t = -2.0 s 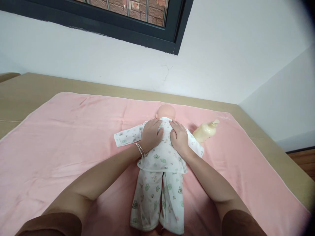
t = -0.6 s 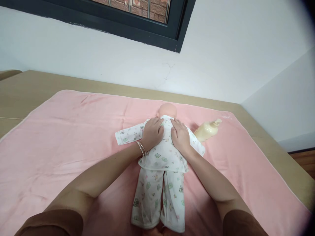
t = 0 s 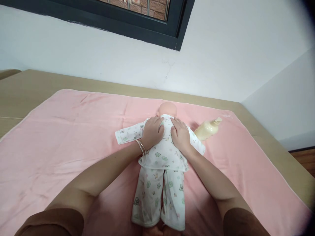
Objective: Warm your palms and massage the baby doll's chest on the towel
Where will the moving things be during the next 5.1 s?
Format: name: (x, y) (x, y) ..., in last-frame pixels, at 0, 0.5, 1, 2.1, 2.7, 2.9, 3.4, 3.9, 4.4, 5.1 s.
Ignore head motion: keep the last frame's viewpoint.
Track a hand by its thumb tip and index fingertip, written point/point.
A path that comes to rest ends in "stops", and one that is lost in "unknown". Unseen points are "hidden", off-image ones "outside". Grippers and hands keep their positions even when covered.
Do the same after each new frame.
left hand: (162, 125)/(164, 119) (162, 125)/(165, 119) (162, 125)/(165, 120) (163, 127)/(166, 121) (163, 127)/(168, 124) (163, 126)/(166, 120) (163, 126)/(166, 122) (163, 127)/(168, 125) (163, 126)/(165, 121) (163, 127)/(165, 121)

